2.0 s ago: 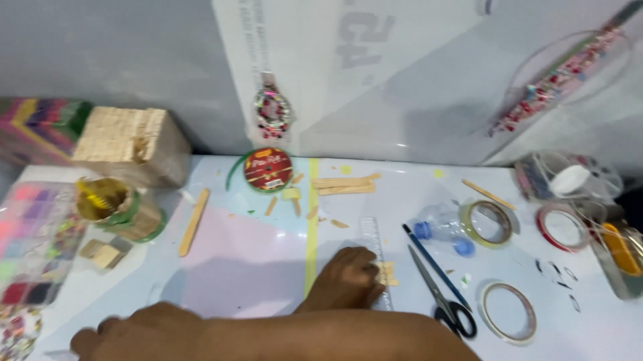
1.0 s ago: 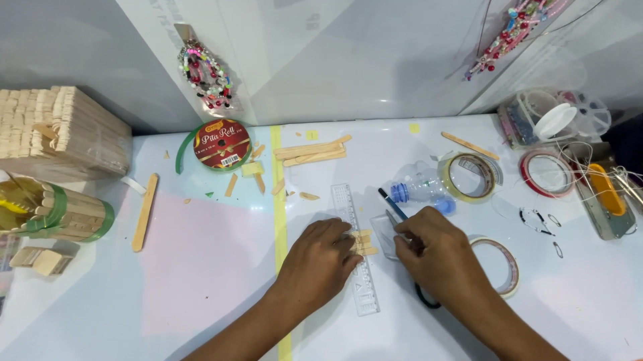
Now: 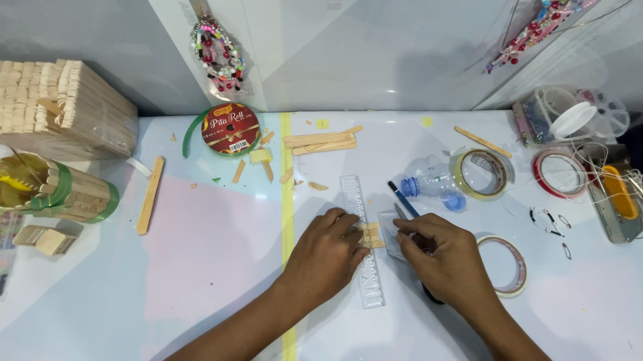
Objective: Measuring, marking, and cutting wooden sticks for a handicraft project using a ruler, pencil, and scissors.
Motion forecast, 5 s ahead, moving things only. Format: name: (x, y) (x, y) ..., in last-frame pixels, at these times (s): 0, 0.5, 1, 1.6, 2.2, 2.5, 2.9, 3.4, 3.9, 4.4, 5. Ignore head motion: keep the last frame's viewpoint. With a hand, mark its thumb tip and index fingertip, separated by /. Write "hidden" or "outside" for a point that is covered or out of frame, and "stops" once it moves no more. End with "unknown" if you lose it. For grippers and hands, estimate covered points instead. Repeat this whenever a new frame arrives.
right hand: (401, 237)/(393, 226) (397, 234)/(390, 216) (392, 232)/(383, 219) (387, 232)/(379, 220) stops

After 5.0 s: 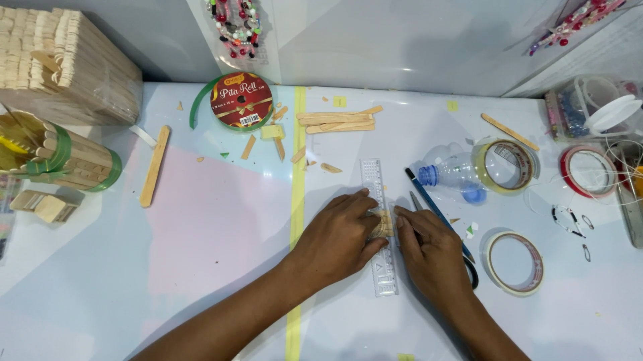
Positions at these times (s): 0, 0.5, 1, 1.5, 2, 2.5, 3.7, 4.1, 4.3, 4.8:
clear plastic set square: (399, 230) (402, 229) (404, 229) (404, 229) (410, 229) (413, 229) (419, 223) (420, 224) (428, 222) (493, 202)
right hand: (401, 223)/(393, 208) (402, 224)/(395, 208) (402, 224)/(395, 207) (403, 223)/(394, 208) (402, 224)/(395, 207) (402, 224)/(395, 206) (403, 224)/(395, 206) (404, 224)/(396, 205) (410, 221)/(402, 205) (445, 212)/(434, 197)

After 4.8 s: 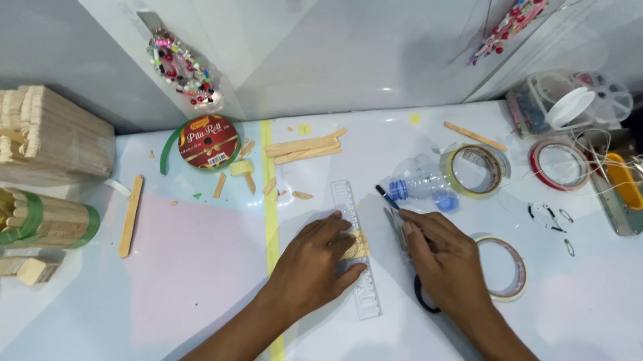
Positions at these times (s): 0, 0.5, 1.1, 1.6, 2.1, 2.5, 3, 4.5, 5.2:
clear plastic set square: (399, 230) (469, 233) (479, 200) stops
blue pencil: (392, 202) (392, 202) (416, 223) (417, 198) (388, 200) (384, 201) (383, 186) (410, 266) (417, 296)
right hand: (409, 227)/(399, 213) (460, 222)/(458, 226) (424, 239)/(433, 237) (416, 223)/(424, 227) (381, 220)/(380, 222) (379, 222)/(380, 224) (375, 209)/(371, 207) (386, 258)/(384, 252) (393, 287)/(389, 278)

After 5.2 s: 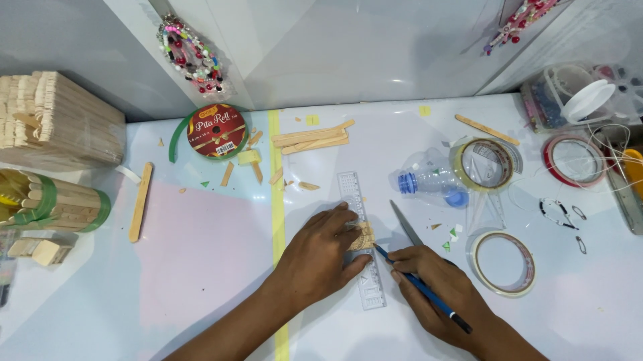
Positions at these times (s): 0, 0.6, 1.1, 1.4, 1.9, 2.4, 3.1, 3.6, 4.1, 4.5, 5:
blue pencil: (422, 288) (427, 291) (413, 261) (413, 261) (420, 296) (415, 261) (420, 296) (415, 265) (415, 280) (422, 296) (437, 211)
right hand: (398, 279)/(394, 270) (402, 280)/(396, 272) (391, 253)/(386, 247) (391, 253)/(387, 247) (395, 285)/(391, 275) (394, 253)/(389, 245) (396, 285)/(391, 275) (393, 257)/(388, 248) (393, 272)/(388, 260) (399, 287)/(394, 276) (438, 226)/(441, 212)

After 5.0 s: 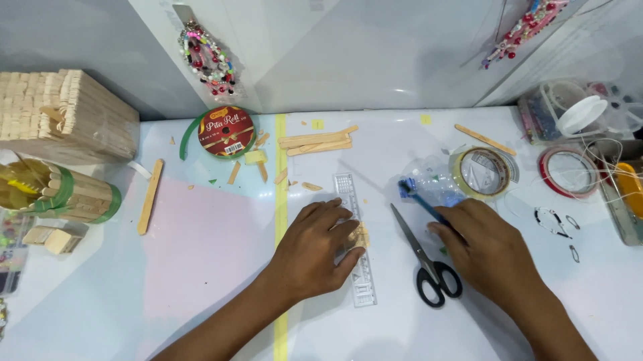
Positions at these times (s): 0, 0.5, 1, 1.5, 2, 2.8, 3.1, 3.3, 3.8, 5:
clear plastic straight ruler: (355, 240) (354, 242) (380, 223) (379, 215) stops
black-handled scissors: (426, 262) (426, 262) (426, 262) (432, 268) (433, 270) (423, 237) (378, 242) (349, 240) (334, 235) (333, 237)
wooden craft stick: (358, 228) (358, 228) (358, 228) (358, 228) (335, 249) (334, 249) (323, 216) (322, 217) (322, 222) (322, 223)
left hand: (358, 253)/(356, 230) (320, 247)/(310, 237) (313, 252)/(308, 241) (331, 250)/(328, 239) (329, 255)/(327, 254) (325, 247)/(329, 252) (318, 221)/(333, 210) (318, 223)/(332, 217) (311, 231)/(335, 221) (311, 232)/(337, 221)
right hand: (434, 229)/(438, 215) (403, 241)/(414, 223) (381, 262)/(392, 239) (446, 298)/(452, 262) (451, 287)/(438, 266) (429, 255)/(415, 228) (382, 253)/(372, 229) (366, 263)/(353, 241) (360, 264)/(348, 244) (362, 265)/(349, 246)

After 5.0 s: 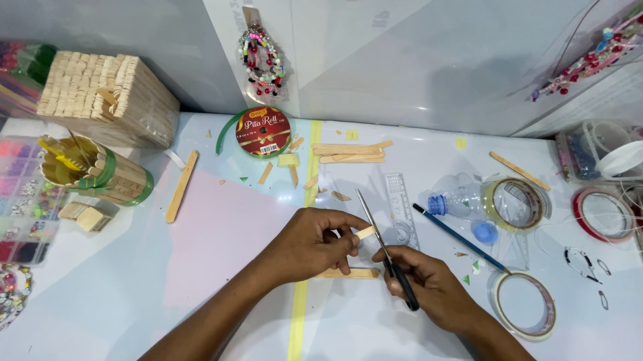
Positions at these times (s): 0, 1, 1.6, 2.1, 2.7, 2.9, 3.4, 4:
black-handled scissors: (388, 256) (419, 242) (440, 235) (430, 238) (401, 264) stops
wooden craft stick: (359, 236) (350, 216) (341, 177) stops
wooden craft stick: (348, 271) (348, 271) (381, 276) (379, 259) (388, 233) stops
left hand: (343, 243)/(370, 234) (348, 219)/(355, 219) (371, 277)/(365, 268) (365, 258)/(365, 256) (372, 237)/(379, 235) (374, 241)/(379, 237) stops
right hand: (388, 282)/(374, 261) (419, 263)/(401, 242) (439, 253)/(421, 233) (427, 259)/(411, 239) (399, 291)/(387, 271) stops

